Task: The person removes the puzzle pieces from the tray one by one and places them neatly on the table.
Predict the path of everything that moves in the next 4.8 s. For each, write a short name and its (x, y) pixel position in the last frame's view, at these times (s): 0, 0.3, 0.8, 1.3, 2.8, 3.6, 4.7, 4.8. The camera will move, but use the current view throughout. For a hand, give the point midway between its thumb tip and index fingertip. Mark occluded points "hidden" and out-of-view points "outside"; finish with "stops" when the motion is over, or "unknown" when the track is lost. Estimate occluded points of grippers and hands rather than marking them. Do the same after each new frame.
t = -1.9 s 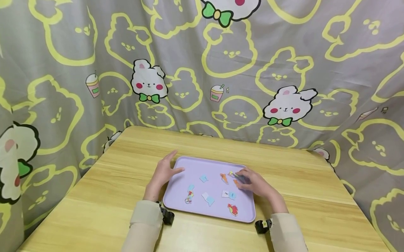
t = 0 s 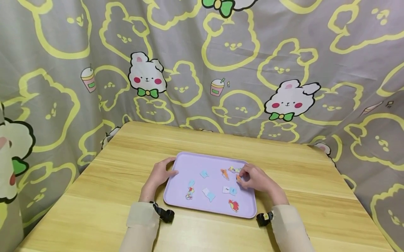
small orange puzzle piece: (239, 178) (238, 175) (239, 173) (242, 172) (262, 175) (263, 176) (261, 180) (261, 180)
right hand: (240, 181) (239, 178) (240, 175) (244, 175) (263, 178) (265, 180) stops

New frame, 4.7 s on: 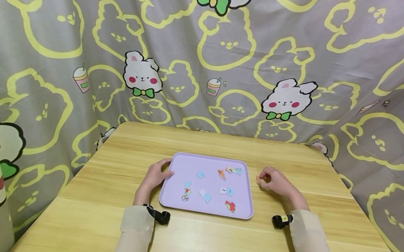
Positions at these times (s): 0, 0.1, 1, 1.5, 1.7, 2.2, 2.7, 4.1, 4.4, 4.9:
right hand: (261, 182) (260, 182) (250, 178) (236, 177) (231, 177) (225, 178) (223, 179) (222, 181) (222, 180) (225, 181)

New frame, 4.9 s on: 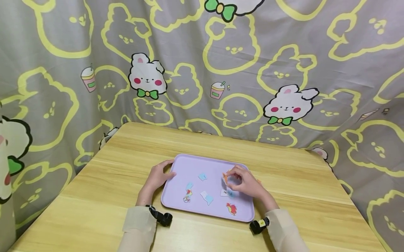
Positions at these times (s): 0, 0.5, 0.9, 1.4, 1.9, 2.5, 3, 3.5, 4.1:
orange cone-shaped puzzle piece: (225, 178) (232, 180) (239, 180) (248, 182) (257, 183) (265, 184) (269, 185) stops
right hand: (228, 183) (234, 184) (241, 184) (250, 185) (259, 186) (268, 187) (272, 188) stops

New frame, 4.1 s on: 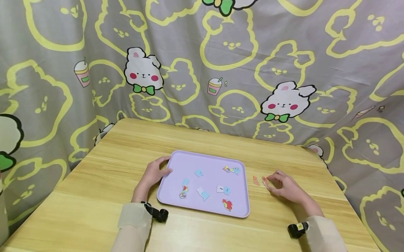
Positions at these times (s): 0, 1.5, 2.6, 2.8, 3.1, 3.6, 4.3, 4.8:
white and blue puzzle piece with dark marks: (223, 190) (223, 190) (220, 185) (220, 186) (220, 185) (221, 181) (227, 181) (236, 181)
right hand: (269, 185) (242, 183) (220, 188) (220, 189) (220, 188) (221, 183) (227, 183) (236, 182)

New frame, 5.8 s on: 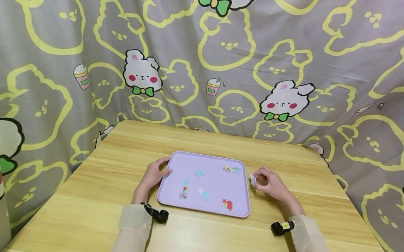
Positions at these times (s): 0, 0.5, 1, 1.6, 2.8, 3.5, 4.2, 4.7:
white and blue puzzle piece with dark marks: (253, 180) (261, 181) (268, 181) (274, 183) (275, 183) hidden hidden hidden
right hand: (254, 182) (261, 183) (268, 184) (274, 186) (276, 186) (264, 181) (247, 173) (238, 172)

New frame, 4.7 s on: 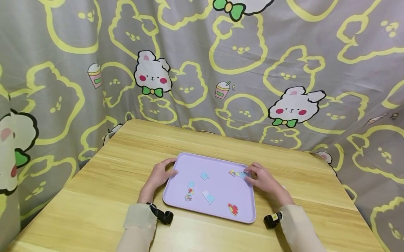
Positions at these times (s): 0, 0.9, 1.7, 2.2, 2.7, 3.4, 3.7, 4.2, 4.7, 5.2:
yellow and blue puzzle piece: (237, 174) (236, 175) (235, 174) (234, 172) (235, 173) (243, 174) (248, 175) (257, 178) (268, 182) (279, 186)
right hand: (245, 176) (243, 181) (242, 181) (240, 180) (242, 180) (250, 183) (255, 184) (264, 187) (276, 191) (288, 196)

